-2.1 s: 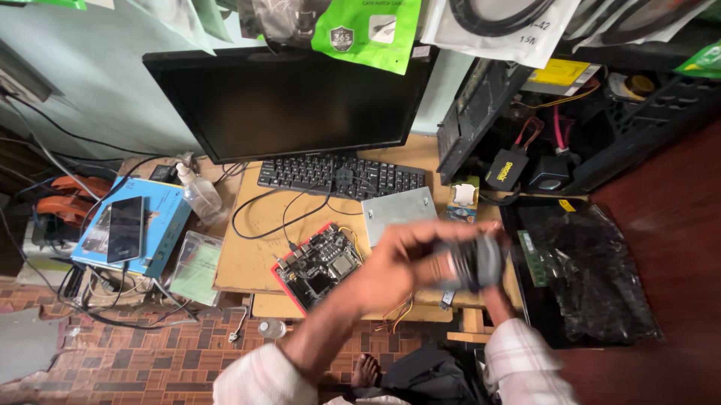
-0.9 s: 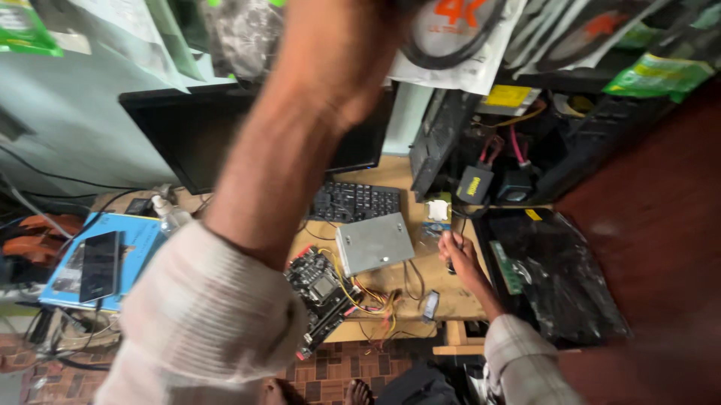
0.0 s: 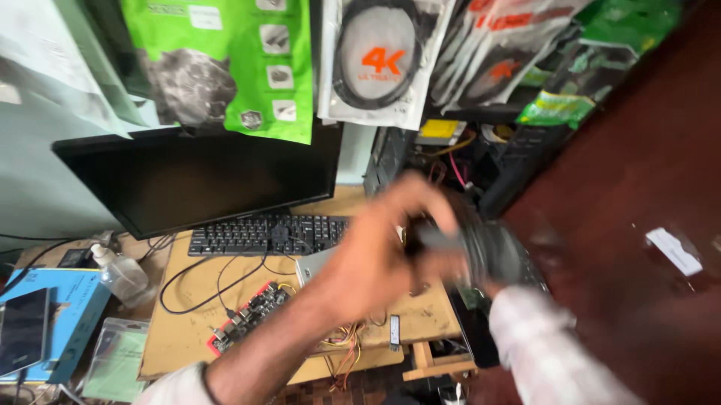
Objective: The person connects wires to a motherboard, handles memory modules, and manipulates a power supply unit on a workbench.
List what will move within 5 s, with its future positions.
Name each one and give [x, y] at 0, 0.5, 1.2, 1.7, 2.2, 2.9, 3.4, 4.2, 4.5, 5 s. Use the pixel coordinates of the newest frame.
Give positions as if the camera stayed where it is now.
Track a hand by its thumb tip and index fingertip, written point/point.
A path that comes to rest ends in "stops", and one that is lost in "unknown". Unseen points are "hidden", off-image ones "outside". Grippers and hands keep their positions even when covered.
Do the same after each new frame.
black wired mouse: [467, 247] [375, 305] [441, 256] [514, 259] [507, 248] hidden hidden hidden outside [263, 403]
grey metal power supply unit: [315, 267] [315, 267] [315, 267] [350, 271] [353, 237] [355, 271] [349, 269] [342, 274] stops
thin black mouse cable with USB plug: [450, 231] [421, 242] [397, 281] [381, 307] [381, 307] [381, 307] [381, 306] [382, 310] [376, 310] [323, 395]
left hand: [457, 273]/[440, 233] [376, 313]/[382, 290] [420, 282]/[420, 256] [328, 310]/[324, 246] [334, 277]/[323, 217] [338, 300]/[329, 248] [337, 300]/[329, 250] [266, 343]/[263, 320] [266, 365]/[270, 355] outside/[270, 369]
right hand: [432, 246]/[431, 246] [436, 242]/[436, 247] [453, 249]/[444, 249] [505, 266]/[523, 249] [499, 247]/[516, 236] [387, 300]/[386, 294] [308, 401]/[305, 391] [303, 377]/[302, 383] [307, 403]/outside [340, 400]/outside

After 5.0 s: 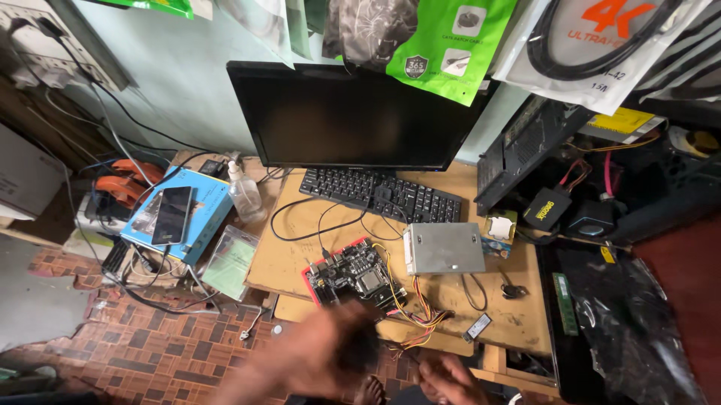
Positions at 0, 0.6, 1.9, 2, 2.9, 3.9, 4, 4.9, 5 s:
black wired mouse: [358, 343] [77, 151] [446, 288] [452, 291] [463, 295] stops
black motherboard on red pad: [353, 282] [353, 282] [353, 282] [353, 282] [353, 282] [353, 282] [353, 282] [366, 291] [365, 291]
thin black mouse cable with USB plug: [408, 358] hidden outside outside [436, 357] [283, 291] [276, 293] [292, 290] [291, 288]
left hand: [354, 378]/[376, 316] [77, 132]/[43, 114] [481, 302]/[489, 290] [496, 320]/[495, 306] [372, 310]/[376, 309] [274, 242]/[274, 236] [291, 243]/[296, 235] [330, 245]/[339, 247] [329, 245]/[337, 246]
right hand: [420, 368]/[421, 377] [489, 352]/[480, 353] outside outside [444, 381]/[421, 384] [401, 372]/[398, 384] [392, 353]/[380, 356] [401, 332]/[399, 334] [401, 331]/[401, 334]

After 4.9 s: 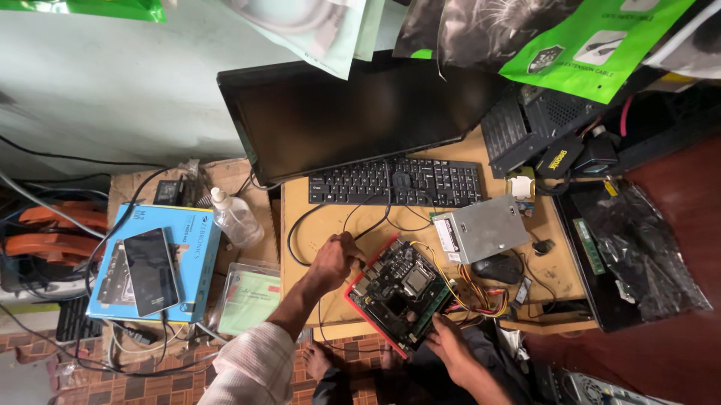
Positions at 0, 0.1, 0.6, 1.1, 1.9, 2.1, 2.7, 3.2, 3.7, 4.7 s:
small M.2 SSD stick with white label: [520, 294] [520, 294] [520, 294] [520, 294] [520, 294] [520, 294] [520, 294] [514, 293] [513, 290] [517, 357]
left hand: [352, 257]/[363, 257] [353, 258]/[362, 256] [352, 254]/[358, 257] [356, 249]/[356, 252] [355, 252]/[358, 256] [361, 257]/[357, 256] [314, 297]/[308, 286] [369, 398]/[368, 388] [391, 398]/[387, 388] [384, 404]/[385, 396]
right hand: [436, 316]/[429, 315] [436, 315]/[430, 314] [437, 314]/[427, 313] [437, 315]/[427, 313] [433, 316]/[425, 314] [434, 317]/[425, 314] [508, 317]/[502, 312] [508, 295]/[503, 301] [504, 291]/[504, 297] [528, 374]/[525, 363]

